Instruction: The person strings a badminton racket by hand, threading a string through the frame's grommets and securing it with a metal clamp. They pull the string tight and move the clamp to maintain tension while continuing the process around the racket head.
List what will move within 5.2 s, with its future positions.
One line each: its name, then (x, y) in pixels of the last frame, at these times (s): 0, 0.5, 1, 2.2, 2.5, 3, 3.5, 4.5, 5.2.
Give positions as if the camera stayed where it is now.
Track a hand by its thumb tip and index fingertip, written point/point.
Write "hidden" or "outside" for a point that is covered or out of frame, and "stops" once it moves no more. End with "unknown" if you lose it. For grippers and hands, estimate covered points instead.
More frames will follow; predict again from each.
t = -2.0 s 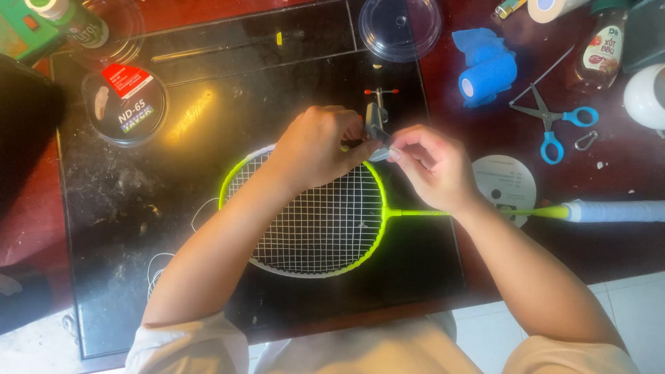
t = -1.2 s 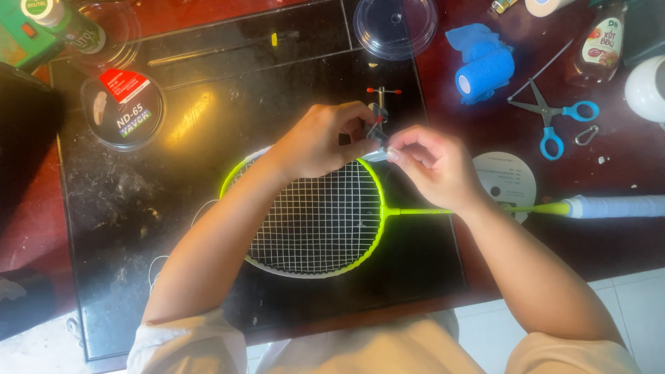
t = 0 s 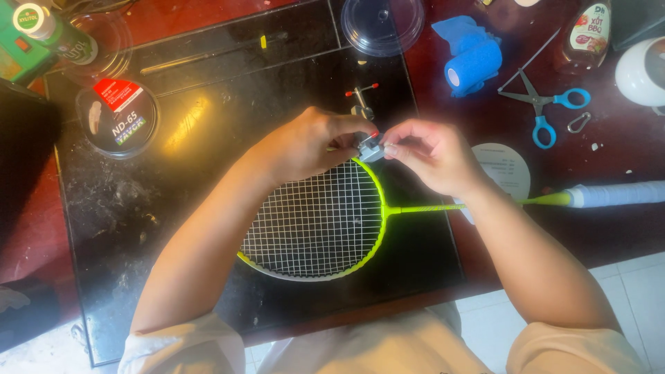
gray metal clamp with red-tipped handles: (367, 133) (367, 129) (372, 132) (374, 133) (379, 131) (386, 125) (386, 129) (376, 147) (372, 152)
white racket string: (382, 145) (382, 147) (385, 149) (383, 151) (382, 151) (376, 150) (372, 156) (366, 166) (366, 168)
left hand: (353, 154)/(376, 133) (343, 147)/(381, 138) (353, 149)/(358, 134) (358, 147)/(364, 136) (360, 146)/(374, 134) (358, 140)/(377, 133) (371, 145)/(366, 135) (362, 150)/(357, 153) (356, 164)/(354, 153)
right hand: (390, 152)/(386, 143) (389, 152)/(387, 145) (389, 154)/(386, 147) (390, 155)/(386, 149) (387, 155)/(385, 150) (384, 153)/(385, 146) (379, 156)/(382, 153) (378, 159)/(382, 152) (379, 161)/(381, 155)

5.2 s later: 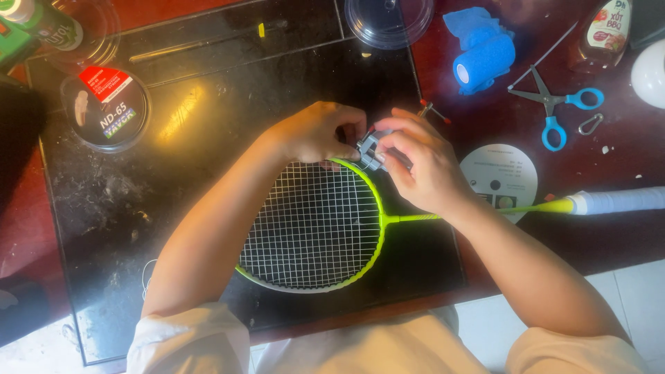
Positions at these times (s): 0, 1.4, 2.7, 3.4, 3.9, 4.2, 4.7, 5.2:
gray metal clamp with red-tipped handles: (374, 145) (375, 148) (381, 173) (393, 177) (394, 178) (404, 179) stops
white racket string: (368, 163) (367, 166) (365, 180) (373, 183) (374, 183) (379, 184) stops
left hand: (357, 158)/(356, 145) (356, 153)/(364, 124) (327, 170)/(320, 164) (324, 172)/(323, 162) (320, 171)/(325, 165) (320, 169)/(323, 164) (317, 171)/(321, 167) (319, 166)/(316, 166)
right hand: (382, 156)/(385, 149) (383, 157)/(385, 149) (376, 192)/(374, 177) (386, 190)/(387, 182) (383, 191)/(384, 183) (387, 187)/(389, 187) (399, 186)/(393, 185) (393, 185)/(391, 181)

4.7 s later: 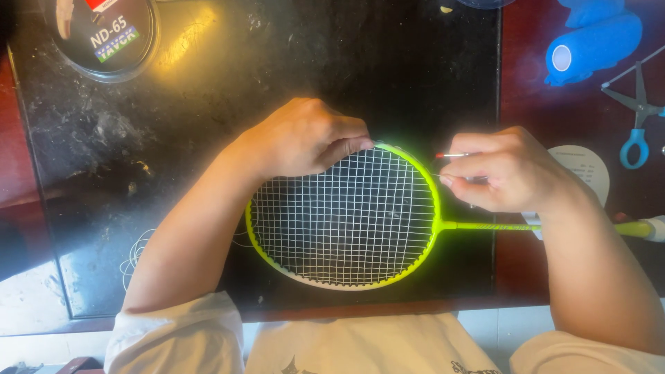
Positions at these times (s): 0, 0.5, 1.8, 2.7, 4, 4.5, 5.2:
neon yellow badminton racket: (349, 217) (348, 214) (363, 185) (356, 182) (367, 210) stops
gray metal clamp with red-tipped handles: (468, 175) (466, 173) (491, 150) (472, 155) (462, 159) (469, 155) (466, 163)
white racket string: (437, 175) (434, 173) (448, 144) (448, 169) (461, 160) (469, 156) (466, 156)
left hand: (365, 149)/(366, 145) (370, 145)/(361, 141) (284, 123)/(275, 144) (291, 114)/(270, 128) (470, 136)/(462, 123) (484, 131)/(466, 120) (456, 139)/(471, 135)
right hand: (452, 181)/(447, 180) (446, 179)/(445, 175) (453, 150)/(464, 146) (452, 180)/(455, 131) (471, 166)/(472, 155) (473, 159)/(480, 149) (475, 164)/(481, 155)

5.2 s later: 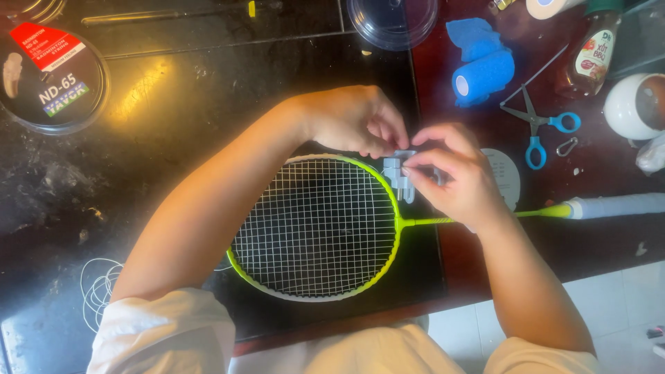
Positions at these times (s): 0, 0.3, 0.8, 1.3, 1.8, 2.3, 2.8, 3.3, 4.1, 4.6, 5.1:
left hand: (390, 153)/(402, 149) (414, 152)/(415, 145) (425, 146)/(427, 129) (407, 144)/(413, 130) (385, 146)/(395, 143) (381, 156)/(404, 145) (396, 155)/(405, 153) (409, 150)/(390, 146) (387, 157)/(409, 146) (385, 156)/(408, 146) (388, 146)/(417, 140)
right hand: (410, 173)/(413, 164) (411, 174)/(415, 164) (411, 169)/(417, 161) (412, 169)/(418, 160) (415, 166)/(423, 159) (416, 165)/(422, 157) (416, 165)/(422, 156) (415, 163)/(424, 153) (418, 166)/(427, 160) stops

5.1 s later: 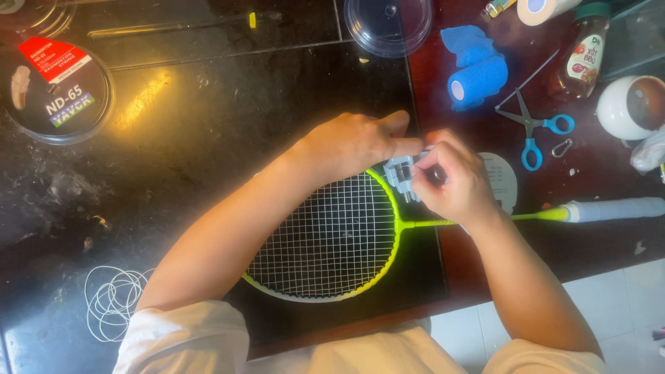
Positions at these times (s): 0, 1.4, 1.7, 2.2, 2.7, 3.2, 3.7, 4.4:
gray metal clamp with red-tipped handles: (404, 172) (403, 180) (403, 178) (401, 178) (401, 179) (398, 178) (405, 196) (417, 195)
white racket string: (412, 168) (408, 170) (409, 168) (407, 166) (405, 167) (389, 187) (388, 194) (393, 196)
left hand: (386, 152)/(414, 146) (404, 159)/(380, 162) (399, 156)/(377, 160) (399, 160)/(383, 155) (404, 156)/(386, 153) (337, 170)/(313, 168) (327, 183)/(315, 180) (325, 184)/(318, 180)
right hand: (414, 168)/(427, 164) (412, 169)/(425, 166) (409, 170)/(424, 167) (409, 170)/(422, 167) (408, 171)/(423, 164) (406, 176)/(381, 161) (390, 194)/(397, 180) (406, 203)/(404, 199)

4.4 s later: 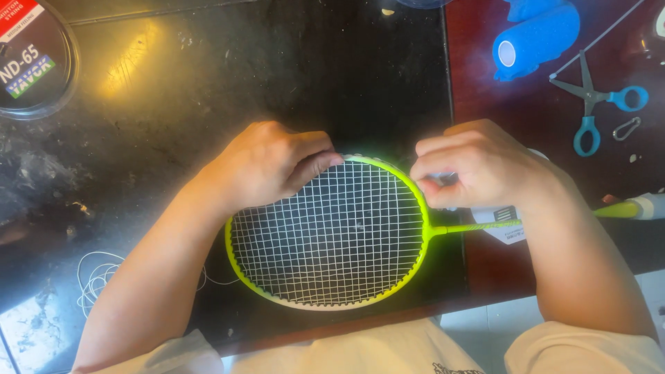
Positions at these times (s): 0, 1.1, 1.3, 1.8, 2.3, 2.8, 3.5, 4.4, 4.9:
neon yellow badminton racket: (335, 232) (330, 228) (330, 229) (330, 230) (330, 231) (329, 230) (330, 228) (299, 211) (302, 213)
gray metal clamp with red-tipped handles: (443, 181) (447, 175) (451, 174) (454, 176) (457, 176) (442, 182) (450, 177) (482, 161) (446, 148)
white racket string: (414, 180) (415, 181) (416, 180) (417, 182) (418, 182) (408, 187) (412, 181) (372, 144) (372, 144)
left hand: (336, 167)/(327, 160) (328, 164)/(317, 155) (328, 163)/(321, 154) (328, 166)/(315, 157) (330, 167)/(313, 160) (332, 164)/(321, 153) (319, 166)/(318, 163) (294, 138)/(290, 135) (292, 144)/(289, 137)
right hand: (428, 189)/(427, 185) (434, 189)/(434, 180) (436, 188)/(435, 178) (439, 187)/(437, 180) (438, 183)/(437, 179) (414, 192)/(414, 180) (427, 179)/(422, 179) (452, 156)/(458, 159) (417, 142)/(421, 135)

